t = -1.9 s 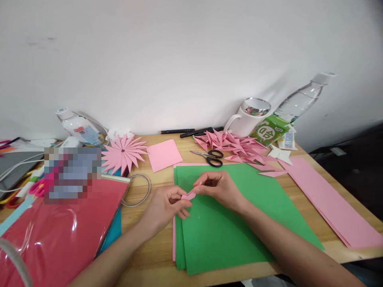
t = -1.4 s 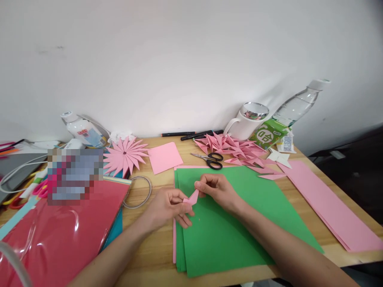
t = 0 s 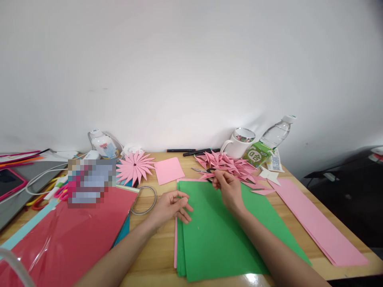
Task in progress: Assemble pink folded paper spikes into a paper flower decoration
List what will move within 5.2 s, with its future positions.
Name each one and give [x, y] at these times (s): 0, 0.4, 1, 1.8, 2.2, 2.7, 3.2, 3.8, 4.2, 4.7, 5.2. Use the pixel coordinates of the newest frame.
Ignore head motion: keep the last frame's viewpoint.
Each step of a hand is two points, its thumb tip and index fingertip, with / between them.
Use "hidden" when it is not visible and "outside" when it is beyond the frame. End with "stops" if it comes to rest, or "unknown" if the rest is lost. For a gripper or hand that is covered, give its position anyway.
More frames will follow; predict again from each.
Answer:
pile of pink folded paper spikes: [230, 166] [230, 166] [231, 167] [213, 176] [207, 179] [202, 188] [206, 196] [205, 204] [201, 201] [195, 211] [196, 208]
black-handled scissors: [207, 171] [207, 171] [207, 171] [199, 172] [197, 173] [198, 173] [201, 174] [201, 174] [201, 174] [199, 175] [197, 177]
left hand: [191, 199]/[189, 199] [193, 207]/[193, 202] [192, 216]/[199, 208] [192, 211]/[199, 206] [191, 209]/[192, 193] [196, 226]/[188, 182] [198, 230]/[187, 182] [197, 224]/[185, 182] [193, 216]/[183, 182] [195, 214]/[174, 176] [194, 216]/[186, 182]
right hand: [216, 171]/[213, 178] [235, 165]/[232, 163] [241, 181]/[255, 163] [214, 189]/[212, 180] [205, 167]/[207, 152] [206, 194]/[197, 174] [225, 167]/[224, 164] [210, 158]/[212, 155] [201, 163]/[205, 164] [183, 186]/[180, 187] [218, 231]/[213, 187]

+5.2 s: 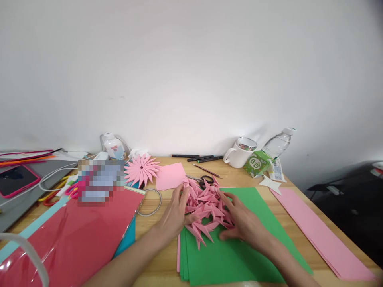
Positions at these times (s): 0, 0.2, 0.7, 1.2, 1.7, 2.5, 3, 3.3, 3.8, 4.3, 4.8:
pile of pink folded paper spikes: [205, 207] [192, 204] [189, 199] stops
pink folded paper spike: hidden hidden hidden [200, 185] [201, 187] [198, 187] [179, 186] [179, 185] [183, 187] stops
pink folded paper spike: hidden hidden hidden hidden hidden hidden [215, 189] [211, 189] [205, 186] [203, 186] [193, 187]
black-handled scissors: [202, 181] [194, 175] [191, 172] stops
left hand: [199, 218]/[191, 186] [192, 203]/[185, 184] [175, 188]/[179, 180] [176, 186]/[179, 183] [180, 191]/[185, 188] [189, 194]/[189, 185] [180, 184]/[176, 191] [180, 185]/[179, 190] [186, 190]/[184, 195] stops
right hand: [221, 237]/[217, 192] [195, 224]/[195, 184] [203, 181]/[195, 173] [205, 182]/[201, 177] [202, 184]/[200, 180] [198, 186]/[203, 185] [215, 189]/[214, 185] [214, 191]/[214, 190] [207, 189]/[199, 182] [201, 191]/[194, 182] [192, 194]/[188, 192]

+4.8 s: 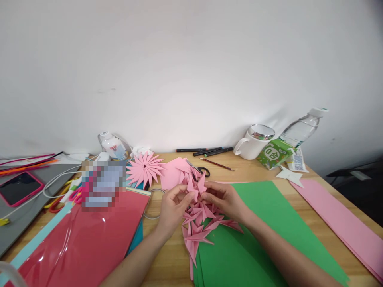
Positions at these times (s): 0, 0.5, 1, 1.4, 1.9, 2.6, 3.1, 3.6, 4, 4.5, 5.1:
pink folded paper spike: [202, 188] [198, 189] [198, 189] [197, 189] [196, 190] [197, 190] [196, 191] [195, 191] [196, 193] [196, 192] [196, 190]
left hand: [196, 193]/[193, 195] [196, 193]/[193, 195] [197, 195]/[194, 196] [198, 194]/[196, 199] [202, 198]/[193, 204] [204, 202]/[199, 194] [198, 195]/[193, 205] [198, 196]/[196, 202] [193, 196]/[199, 202] [198, 196]/[198, 209] [196, 193]/[199, 205]
right hand: [201, 196]/[196, 192] [198, 199]/[196, 193] [198, 200]/[198, 197] [197, 202]/[200, 198] [196, 204]/[199, 202] [196, 202]/[204, 206] [196, 203]/[204, 208] [199, 200]/[200, 198] [199, 200]/[199, 201] [198, 203]/[198, 198] [197, 198]/[203, 201]

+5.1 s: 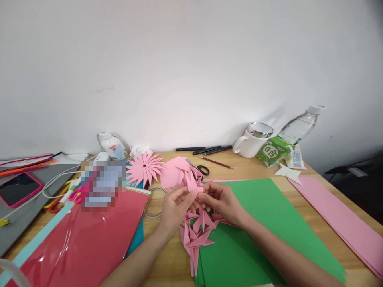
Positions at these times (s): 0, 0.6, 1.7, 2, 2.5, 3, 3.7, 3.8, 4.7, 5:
pink folded paper spike: [192, 187] [191, 189] [184, 186] [185, 186] [184, 186] [183, 185] [190, 190] stops
pink folded paper spike: [196, 188] [195, 190] [188, 188] [188, 188] [188, 188] [186, 187] [192, 190] stops
left hand: [196, 191]/[199, 203] [197, 192]/[195, 202] [191, 187]/[190, 194] [193, 186]/[193, 193] [192, 187]/[191, 192] [190, 186]/[188, 193] [200, 195]/[195, 204] [199, 194]/[195, 202] [200, 195]/[200, 197] [199, 193]/[199, 194]
right hand: [197, 196]/[203, 199] [197, 202]/[203, 204] [211, 185]/[199, 186] [203, 191]/[198, 189] [203, 188]/[199, 179] [208, 181]/[206, 181] [206, 187]/[204, 175] [203, 193]/[204, 172] [199, 195]/[195, 186] [200, 194]/[195, 185]

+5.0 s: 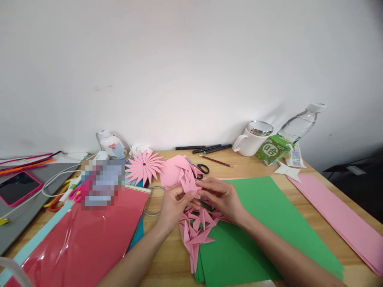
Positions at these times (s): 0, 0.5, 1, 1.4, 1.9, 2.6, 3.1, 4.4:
pink folded paper spike: [188, 187] [188, 187] [189, 187] [193, 199] [195, 205] [200, 218] [193, 187] [192, 188]
pink folded paper spike: [191, 187] [191, 187] [192, 187] [197, 200] [199, 206] [205, 219] [196, 188] [195, 189]
pink folded paper spike: [195, 187] [195, 187] [196, 188] [201, 200] [204, 207] [211, 220] [200, 188] [199, 190]
left hand: [198, 191]/[198, 192] [199, 191]/[199, 195] [199, 192]/[198, 195] [188, 194]/[199, 192] [188, 198]/[201, 195] [191, 215]/[203, 203] [195, 193]/[191, 196] [202, 193]/[197, 210]
right hand: [199, 193]/[194, 183] [199, 193]/[196, 184] [200, 193]/[196, 186] [205, 196]/[199, 196] [208, 201]/[201, 200] [213, 211]/[204, 208] [199, 194]/[200, 192] [197, 204]/[202, 192]

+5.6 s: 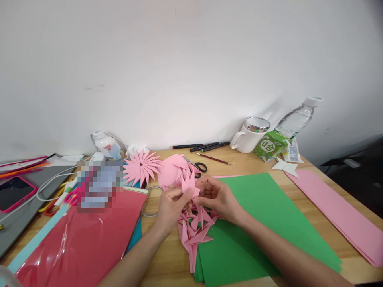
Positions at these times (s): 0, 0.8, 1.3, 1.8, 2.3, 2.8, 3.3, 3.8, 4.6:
left hand: [195, 191]/[192, 204] [194, 193]/[192, 203] [193, 191]/[192, 204] [194, 193]/[191, 203] [190, 186]/[190, 201] stops

